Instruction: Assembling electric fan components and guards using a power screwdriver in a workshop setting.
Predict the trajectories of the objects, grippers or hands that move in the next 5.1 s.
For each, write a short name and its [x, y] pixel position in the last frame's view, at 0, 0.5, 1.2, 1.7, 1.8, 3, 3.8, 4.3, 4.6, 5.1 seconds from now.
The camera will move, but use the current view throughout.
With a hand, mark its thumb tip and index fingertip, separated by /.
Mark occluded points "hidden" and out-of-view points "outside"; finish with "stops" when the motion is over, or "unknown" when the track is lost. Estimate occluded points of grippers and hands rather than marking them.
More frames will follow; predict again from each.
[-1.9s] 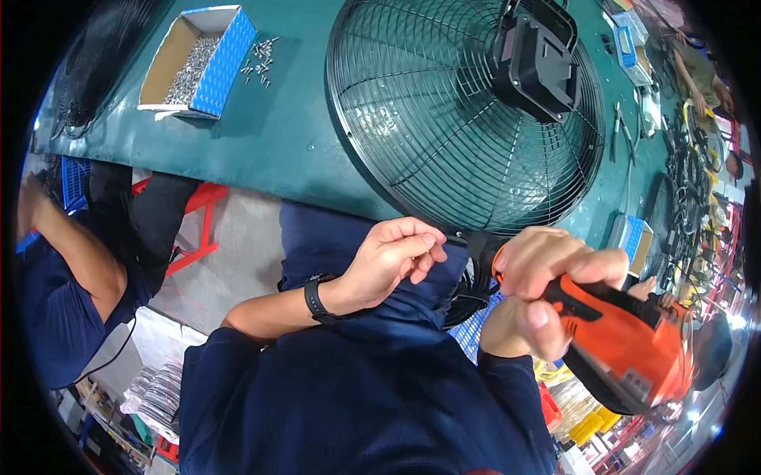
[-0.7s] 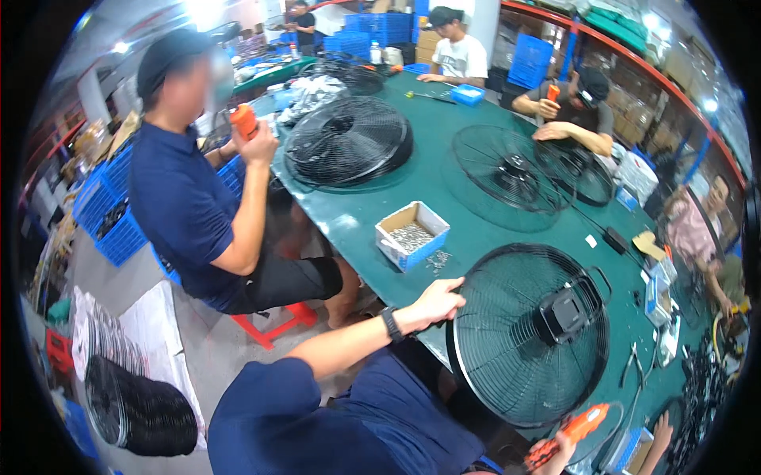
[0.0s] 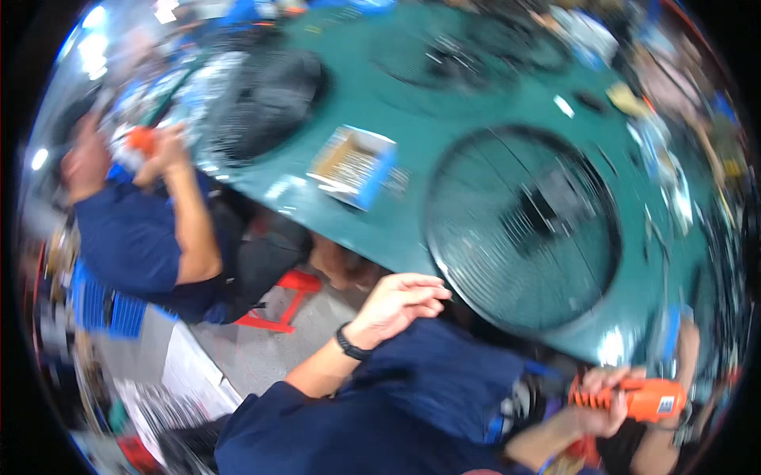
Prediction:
orange power screwdriver: [618, 397] [596, 436] [592, 410] [587, 397] [589, 398] [616, 360] [616, 336] [638, 338] [627, 317] [623, 325]
left hand: [427, 290]/[439, 282] [492, 351]/[498, 353] [514, 353]/[514, 365] [521, 348]/[525, 354] [521, 349]/[526, 354] [514, 338]/[518, 352] [505, 334]/[519, 354] [478, 318]/[484, 313] [452, 284]/[445, 253] [451, 252]/[438, 224]
right hand: [621, 397]/[632, 373] [583, 445]/[623, 418] [588, 429]/[617, 398] [595, 420]/[639, 385] [596, 419]/[640, 385] [590, 360]/[624, 323] [578, 354]/[601, 313] [648, 318]/[644, 299] [645, 302]/[636, 287] [621, 327]/[613, 303]

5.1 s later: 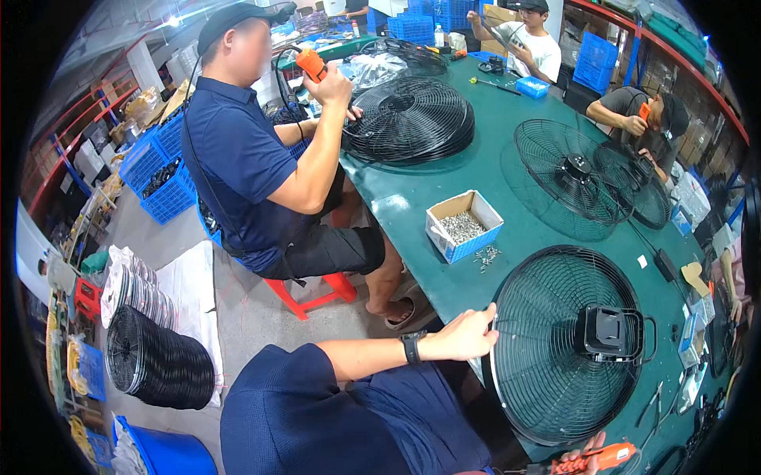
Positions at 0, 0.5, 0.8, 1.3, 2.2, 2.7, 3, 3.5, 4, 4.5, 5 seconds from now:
orange power screwdriver: [594, 460] [598, 461] [599, 458] [596, 461] [604, 451] [572, 468] outside outside [606, 454] [599, 449] [597, 455]
left hand: [492, 333]/[492, 305] [498, 317]/[499, 289] [498, 316]/[501, 286] [491, 342]/[492, 301] [482, 333]/[492, 299] [490, 329]/[493, 320] [460, 335]/[478, 324] [476, 408]/[477, 413] [472, 404]/[478, 408] [478, 405]/[482, 410] [484, 414]/[488, 413]
right hand: [592, 460]/[596, 438] [600, 461]/[608, 439] [595, 460]/[599, 437] [594, 457]/[604, 438] [594, 451]/[604, 434] [573, 455]/[579, 443] [579, 474]/[591, 453] outside [608, 445]/[619, 427] [604, 446]/[612, 418] [610, 445]/[613, 427]

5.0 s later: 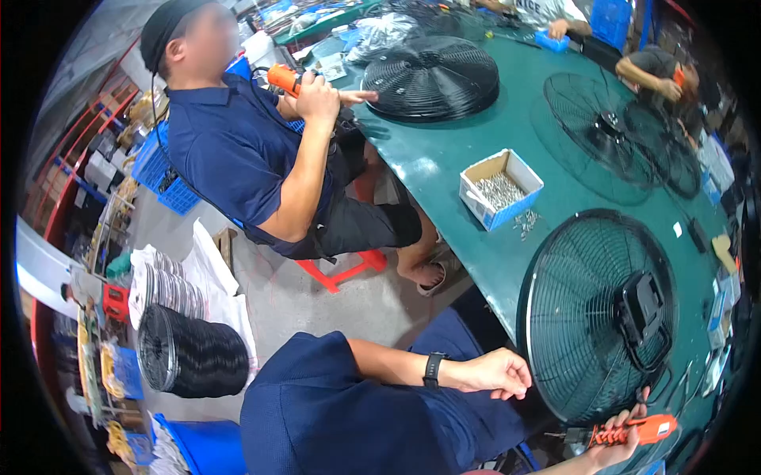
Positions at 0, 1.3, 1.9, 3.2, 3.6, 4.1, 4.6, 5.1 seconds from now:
orange power screwdriver: [628, 433] [591, 471] [583, 472] [613, 414] [600, 414] [614, 437] [626, 438] [610, 435]
left hand: [523, 391]/[526, 388] [522, 388]/[522, 396] [524, 381]/[527, 390] [524, 356]/[522, 384] [526, 359]/[517, 386] [525, 356]/[515, 381] [504, 369]/[514, 341] [529, 308]/[521, 270]
right hand: [641, 425]/[645, 405] outside/[617, 462] outside/[609, 469] [576, 408]/[621, 384] [549, 418]/[590, 385] [626, 445]/[643, 415] [643, 432]/[646, 416] [614, 434]/[623, 414]

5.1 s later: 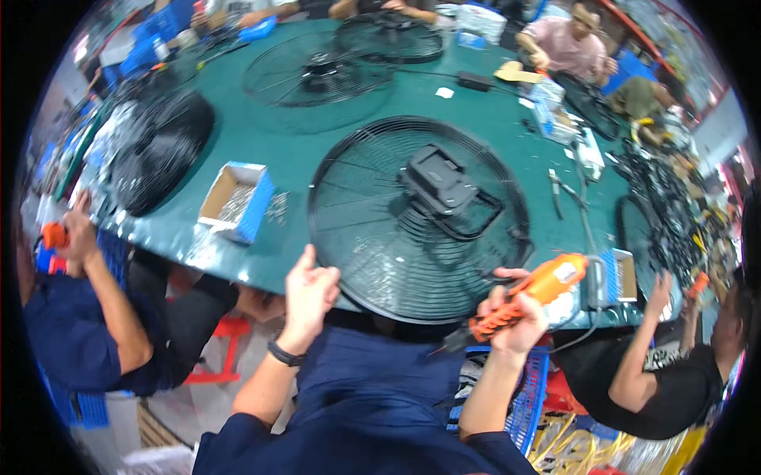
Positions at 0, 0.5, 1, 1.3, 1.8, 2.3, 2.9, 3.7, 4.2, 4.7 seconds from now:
orange power screwdriver: [523, 298] [514, 302] [511, 306] [518, 309] [517, 304] [506, 303] hidden hidden hidden hidden
left hand: [337, 272]/[313, 247] [312, 269]/[314, 251] [327, 281]/[334, 270] [332, 289]/[342, 291] [347, 303]/[357, 303] [296, 286]/[299, 278] [157, 281]/[156, 265] [199, 238]/[183, 219] [206, 239]/[190, 220] [208, 239]/[174, 213]
right hand: [524, 296]/[518, 273] [493, 305]/[498, 283] [493, 306]/[500, 284] [501, 311]/[507, 282] [497, 304]/[499, 270] [499, 301]/[511, 266] [503, 299]/[514, 266] unknown

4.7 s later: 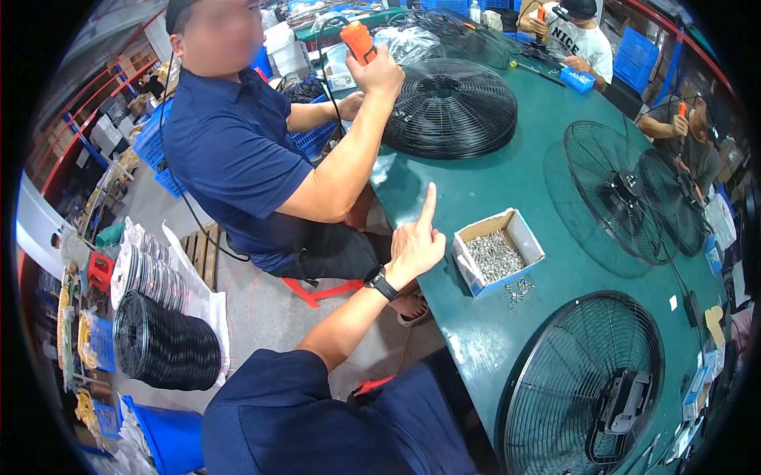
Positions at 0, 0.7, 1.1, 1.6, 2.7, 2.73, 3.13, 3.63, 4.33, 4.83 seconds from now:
left hand: [433, 235]/[427, 185] [459, 313]/[473, 315] [471, 408]/[477, 407] [475, 424]/[481, 425] [474, 440]/[477, 443] [475, 442]/[476, 446] [473, 451]/[472, 459] [474, 449]/[472, 459] [490, 442]/[481, 458] [499, 444]/[486, 457]

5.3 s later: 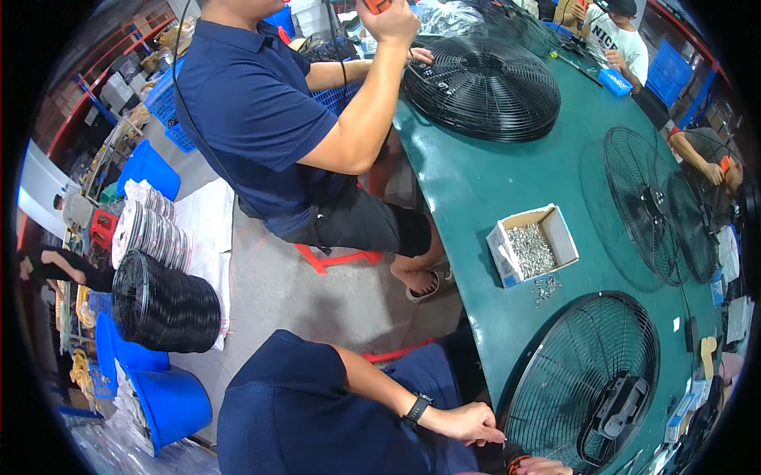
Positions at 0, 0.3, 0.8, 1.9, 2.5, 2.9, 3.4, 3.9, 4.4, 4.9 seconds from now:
black fan with wire guard: [580, 386] [580, 386] [580, 386] [580, 386] [581, 390] [581, 396] [582, 401] stops
orange power screwdriver: [518, 463] [518, 459] hidden hidden outside outside outside outside stops
left hand: [503, 438]/[480, 444] [500, 439]/[473, 438] [499, 453]/[536, 433] [501, 472]/[531, 461] [494, 439]/[503, 423] [505, 410]/[510, 395] [470, 380]/[481, 376] [467, 426]/[479, 427] [480, 423]/[472, 432] [472, 429]/[469, 429]
right hand: [538, 468]/[576, 456] [544, 464]/[577, 449] [553, 471]/[580, 452] outside outside outside outside outside outside outside

